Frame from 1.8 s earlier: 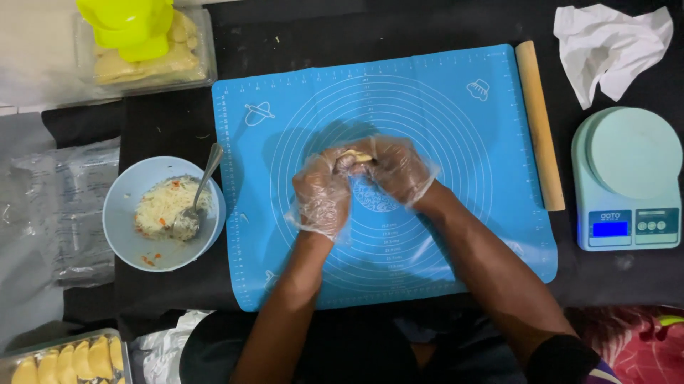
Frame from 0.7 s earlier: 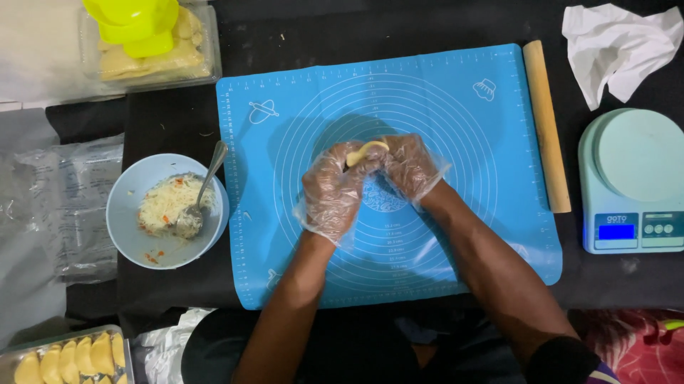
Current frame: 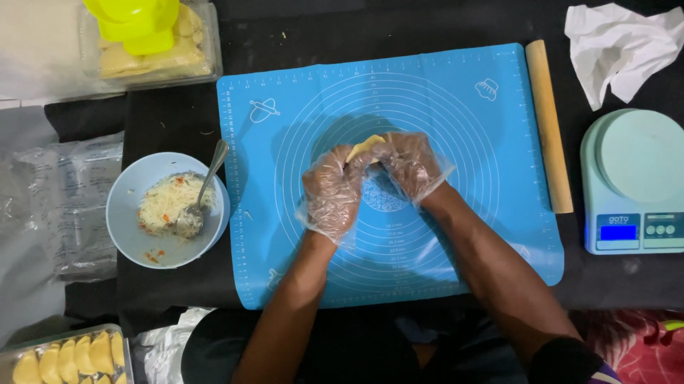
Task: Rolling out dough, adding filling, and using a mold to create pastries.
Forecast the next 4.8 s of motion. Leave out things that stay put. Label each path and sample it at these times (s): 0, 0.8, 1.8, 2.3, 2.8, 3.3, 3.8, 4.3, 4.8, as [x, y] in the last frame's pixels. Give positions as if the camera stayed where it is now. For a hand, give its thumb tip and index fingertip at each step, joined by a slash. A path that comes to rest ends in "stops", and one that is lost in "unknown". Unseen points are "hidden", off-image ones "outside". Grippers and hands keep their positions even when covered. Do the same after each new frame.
small piece of yellow dough: [366, 146] [366, 154] [363, 158] [364, 154] [364, 140] [379, 165] [423, 230] [465, 266] [420, 201]
left hand: [371, 152]/[362, 159] [360, 152]/[357, 160] [377, 158]/[362, 154] [379, 158]/[364, 152] [366, 146]/[357, 156] [367, 172]/[369, 179] [415, 232]/[411, 246] [484, 281]/[471, 262] [406, 198]/[406, 184]
right hand: [365, 156]/[361, 144] [344, 173]/[351, 130] [372, 153]/[377, 164] [371, 145]/[374, 155] [357, 141]/[365, 145] [355, 183]/[356, 157] [405, 245]/[409, 221] [446, 276]/[456, 253] [425, 209]/[435, 199]

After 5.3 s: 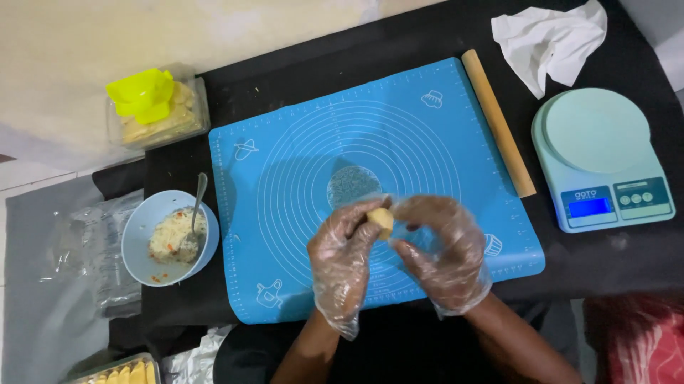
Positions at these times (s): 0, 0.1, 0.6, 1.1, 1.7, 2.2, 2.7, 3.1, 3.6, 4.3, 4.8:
small piece of yellow dough: [381, 221] [392, 226] [401, 230] [394, 219] [403, 218] [416, 203] [404, 216] [399, 222] [408, 213] [402, 211] [398, 209]
left hand: [385, 222]/[377, 199] [392, 235]/[385, 213] [420, 248]/[403, 213] [379, 208]/[385, 217] [393, 206]/[396, 240] [409, 205]/[414, 205] [412, 214]/[404, 215] [384, 205]/[395, 216] [422, 220]/[412, 220] [397, 202]/[407, 210] [396, 207]/[398, 201]
right hand: [378, 234]/[389, 213] [386, 252]/[398, 203] [394, 235]/[398, 225] [384, 224]/[394, 226] [391, 233]/[402, 223] [407, 219]/[420, 193] [410, 203]/[402, 215] [406, 209]/[405, 225] [418, 195]/[420, 224] [411, 193]/[413, 201] [384, 229]/[402, 197]

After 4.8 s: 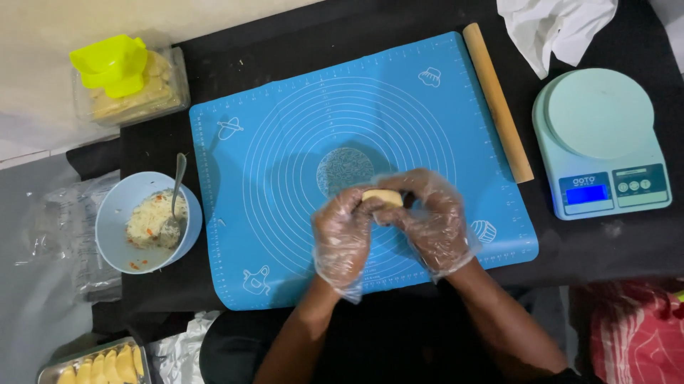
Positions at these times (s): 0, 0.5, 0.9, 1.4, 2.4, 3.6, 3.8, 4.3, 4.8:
small piece of yellow dough: [382, 197] [391, 201] [392, 195] [396, 193] [392, 211] [403, 217] [403, 218] [377, 199] [379, 190]
left hand: [379, 195]/[381, 188] [381, 195]/[382, 202] [402, 195]/[391, 191] [381, 194]/[387, 201] [373, 199]/[379, 228] [392, 197]/[395, 216] [395, 205]/[376, 230] [357, 191]/[366, 221] [378, 197]/[381, 199]
right hand: [369, 220]/[385, 184] [396, 186]/[388, 191] [388, 189]/[403, 207] [385, 188]/[395, 192] [391, 191]/[392, 213] [392, 201]/[400, 206] [398, 190]/[397, 208] [384, 200]/[383, 206] [384, 202]/[386, 198]

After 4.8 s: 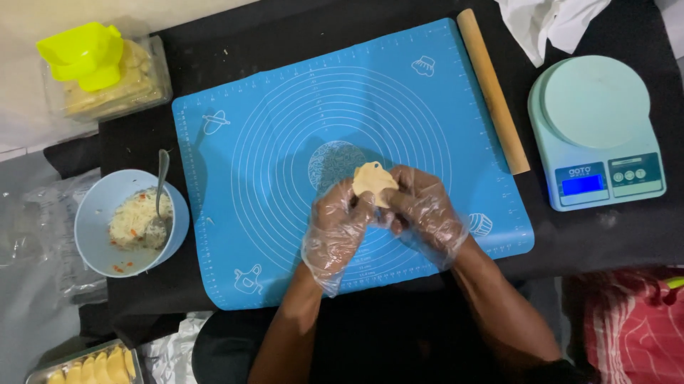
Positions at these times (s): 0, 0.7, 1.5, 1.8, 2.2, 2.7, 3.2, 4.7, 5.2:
small piece of yellow dough: [374, 183] [393, 177] [396, 188] [394, 187] [394, 193] [381, 196] [398, 192] [393, 205] [395, 206]
left hand: [373, 191]/[376, 193] [382, 191]/[379, 175] [412, 194]/[398, 185] [387, 185]/[385, 187] [413, 197]/[394, 168] [381, 186]/[370, 192] [414, 194]/[397, 173] [415, 210]/[405, 194] [410, 211]/[397, 209]
right hand: [379, 195]/[381, 192] [397, 178]/[401, 172] [394, 176]/[399, 175] [388, 186]/[389, 169] [406, 184]/[401, 190] [380, 197]/[383, 178] [393, 188]/[386, 175] [375, 218]/[390, 205] [399, 204]/[390, 215]

